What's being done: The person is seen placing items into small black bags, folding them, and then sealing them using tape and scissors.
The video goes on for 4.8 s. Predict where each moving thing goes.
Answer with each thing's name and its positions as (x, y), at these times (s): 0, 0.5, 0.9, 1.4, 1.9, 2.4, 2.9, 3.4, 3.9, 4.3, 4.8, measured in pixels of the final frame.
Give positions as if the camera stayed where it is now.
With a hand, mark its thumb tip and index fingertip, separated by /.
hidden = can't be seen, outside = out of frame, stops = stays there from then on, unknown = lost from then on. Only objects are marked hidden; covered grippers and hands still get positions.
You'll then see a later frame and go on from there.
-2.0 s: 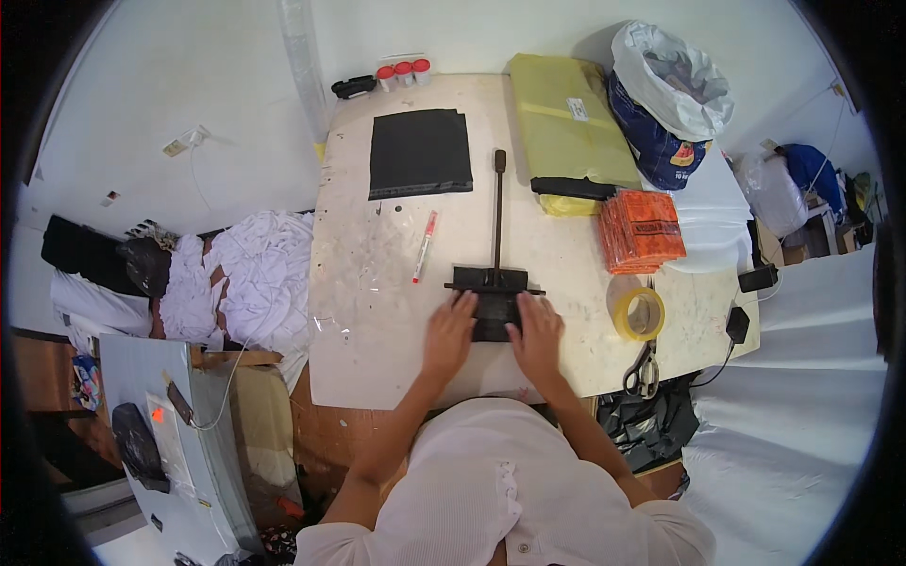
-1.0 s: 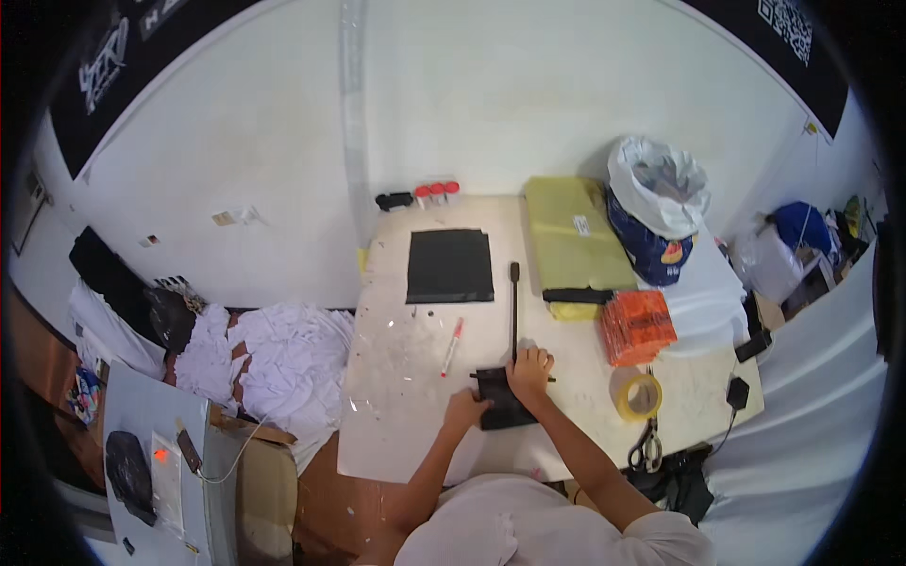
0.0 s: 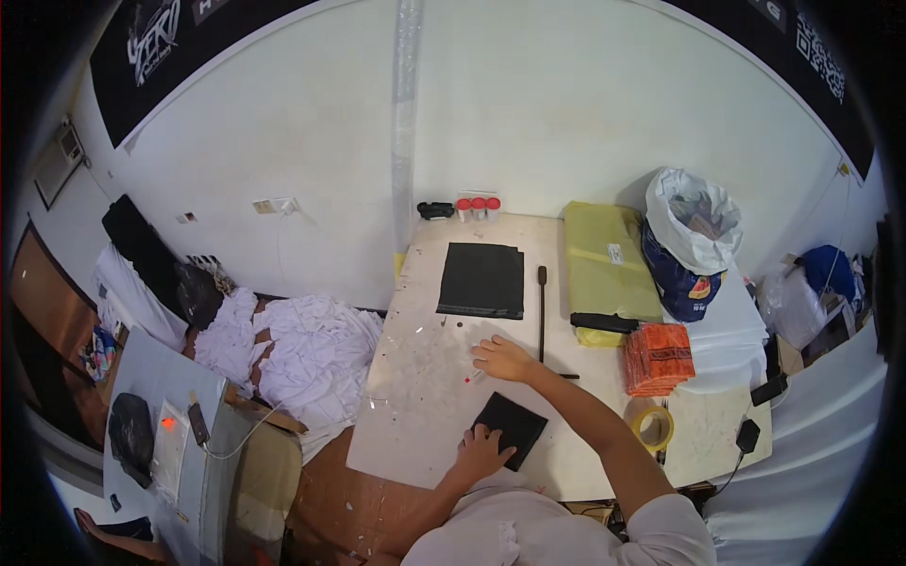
small folded black package: (511, 427) (540, 436) (532, 427) (532, 427) (532, 427) (536, 431) (536, 431) (539, 430) (540, 430) (541, 428) (546, 425)
red and white marker: (473, 371) (556, 355) (607, 415) (642, 451) (653, 360) (567, 420) (559, 420) (567, 418) (566, 420) (572, 417) (589, 406)
left hand: (515, 455)/(500, 434) (528, 445)/(522, 406) (568, 450)/(558, 445) (577, 468)/(554, 494) (480, 427)/(474, 426) (505, 430)/(499, 416) (504, 430)/(499, 416) (504, 429)/(499, 415) (503, 430)/(499, 416) (503, 430)/(499, 415) (512, 432)/(507, 425)
right hand: (486, 365)/(482, 364) (541, 346)/(541, 359) (596, 399)/(578, 429) (652, 432)/(619, 460) (659, 364)/(658, 364) (547, 418)/(552, 418) (544, 421)/(551, 420) (548, 420)/(555, 421) (550, 420)/(557, 420) (553, 419)/(561, 418) (571, 403)/(574, 407)

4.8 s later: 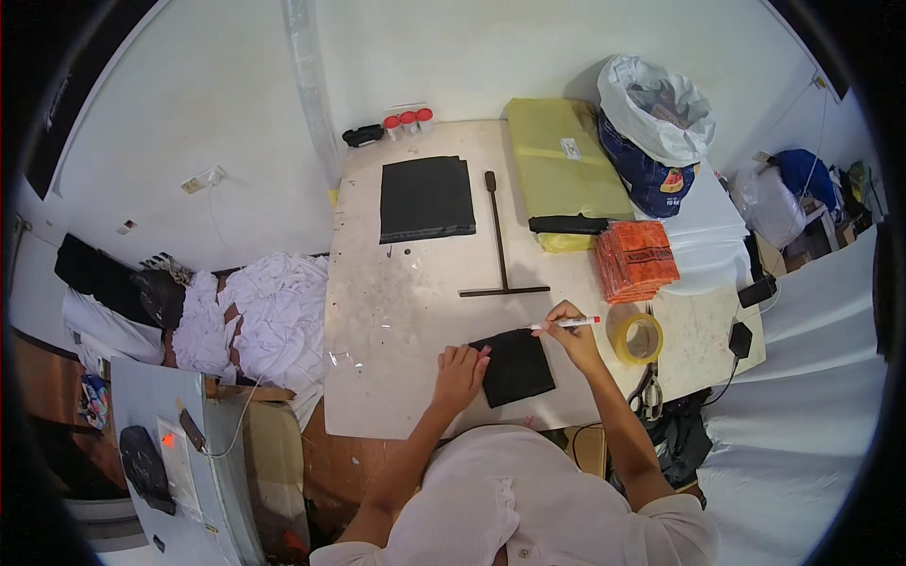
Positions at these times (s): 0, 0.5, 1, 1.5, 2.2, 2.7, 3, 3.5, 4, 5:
small folded black package: (515, 368) (511, 383) (511, 383) (510, 371) (553, 383) (751, 468) (792, 532) (662, 464) hidden hidden
red and white marker: (566, 323) (542, 339) (563, 394) (431, 294) (439, 272) stops
black poly mailer bag: hidden hidden hidden hidden hidden hidden hidden hidden (478, 205) (426, 197)
left hand: (488, 362)/(481, 355) (518, 376)/(508, 375) (518, 381)/(497, 415) (444, 327)/(431, 323) (505, 375)/(499, 368) (669, 420)/(678, 401) (645, 425)/(656, 412) (635, 408)/(646, 394) (579, 372)/(592, 367) (399, 431)/(397, 422)
right hand: (546, 322)/(549, 326) (527, 335)/(517, 344) (507, 411)/(515, 417) (547, 351)/(550, 339) (556, 382)/(549, 366) (720, 473)/(727, 462) (761, 540)/(772, 530) (631, 472)/(633, 477) (652, 345)/(650, 339) (459, 229)/(461, 223)

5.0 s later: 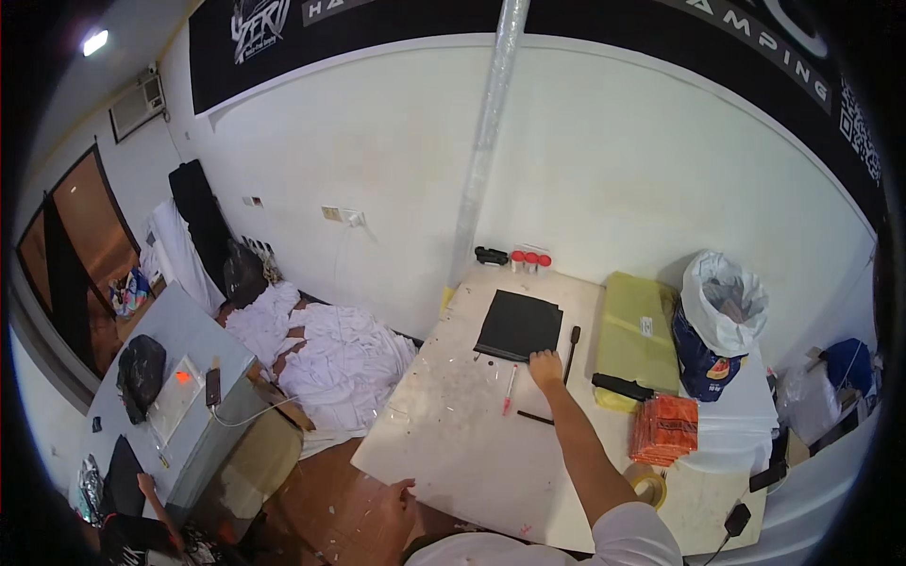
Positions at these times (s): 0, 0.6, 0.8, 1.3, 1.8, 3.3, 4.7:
black poly mailer bag: (518, 327) (535, 345) (525, 388) (513, 471) (515, 471) (527, 470) (539, 483)
left hand: (409, 494)/(411, 486) (522, 423)/(510, 390) (529, 422)/(508, 384) (490, 428)/(496, 434) (504, 432)/(509, 431) (480, 446)/(480, 444) (502, 436)/(496, 441)
right hand: (531, 364)/(534, 359) (540, 367)/(545, 349) (525, 409)/(523, 384) (539, 448)/(540, 428) (521, 432)/(522, 425) (678, 404)/(672, 401) (562, 484)/(596, 456)

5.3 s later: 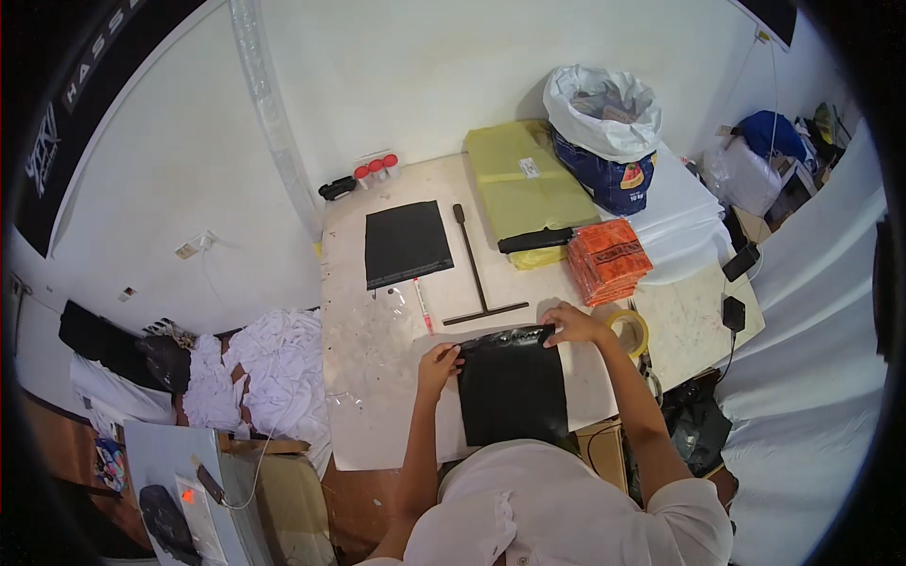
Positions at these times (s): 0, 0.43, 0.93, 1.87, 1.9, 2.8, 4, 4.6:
black poly mailer bag: (511, 386) (513, 386) (512, 384) (512, 391) (513, 391) (510, 393) (506, 396) (496, 366)
left hand: (456, 347)/(458, 347) (455, 352)/(458, 352) (456, 355)/(460, 351) (454, 370)/(456, 363) (455, 372)/(457, 365) (454, 377)/(457, 373) (494, 384)/(480, 353) (517, 421)/(523, 391)
right hand: (547, 348)/(543, 323) (552, 329)/(549, 324) (559, 331)/(554, 323) (561, 345)/(557, 341) (561, 346)/(557, 341) (561, 356)/(560, 353) (524, 377)/(534, 343) (632, 253)/(644, 261)

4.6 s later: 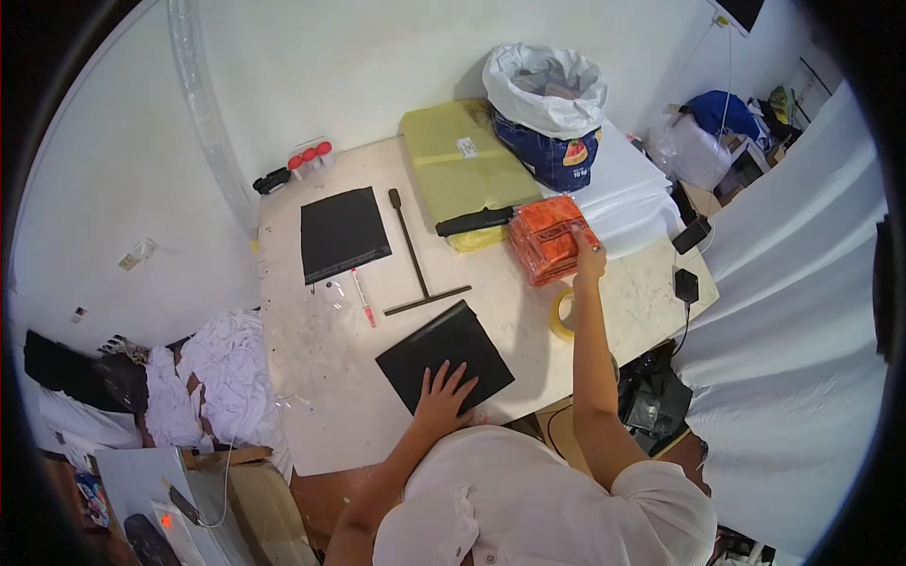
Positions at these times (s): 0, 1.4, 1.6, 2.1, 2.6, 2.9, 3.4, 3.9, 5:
black poly mailer bag: (444, 354) (429, 332) (429, 333) (434, 337) (438, 343) (442, 344) (462, 346) (472, 350) (468, 298)
orange packet in clear plastic: (556, 231) (581, 308) (581, 308) (581, 308) (581, 308) (581, 308) (583, 308) (578, 304) hidden
left hand: (472, 408)/(474, 377) (462, 375)/(460, 366) (461, 374)/(460, 367) (480, 372)/(474, 353) (480, 367)/(475, 361) (485, 367)/(470, 366) (465, 350)/(457, 371) (457, 338)/(442, 358) (380, 311)/(377, 270)
right hand: (579, 231)/(591, 238) (497, 363)/(503, 373) (485, 363)/(483, 373) (489, 351)/(493, 358) (499, 342)/(497, 358) (498, 354)/(499, 362) (605, 289)/(621, 287) (605, 299)/(602, 287) (498, 279)/(453, 267)

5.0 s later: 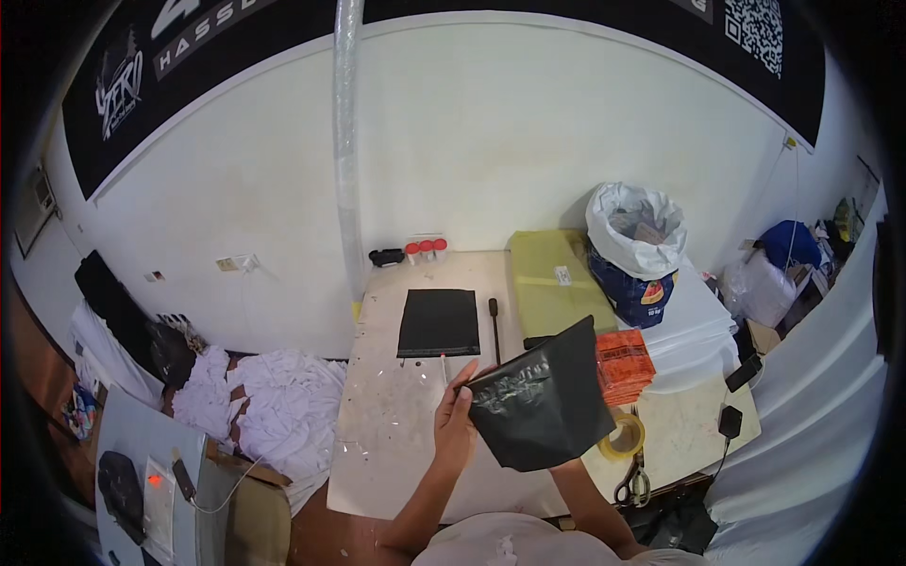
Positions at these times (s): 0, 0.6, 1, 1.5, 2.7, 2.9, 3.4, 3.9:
black poly mailer bag: (541, 400) (531, 394) (494, 388) (501, 396) (492, 397) (503, 408) (502, 457) (502, 454)
left hand: (471, 393)/(476, 362) (461, 399)/(479, 381) (428, 400)/(457, 379) (428, 422)/(452, 403) (446, 420)/(470, 405) (448, 426)/(470, 415) (427, 472)/(440, 473) (471, 425)/(468, 432)
right hand: (567, 391)/(534, 374) (539, 417)/(531, 388) (553, 415)/(542, 396) (534, 388)/(527, 380) (554, 425)/(536, 413) (562, 415)/(548, 409) (546, 434)/(543, 439) (549, 432)/(553, 434)

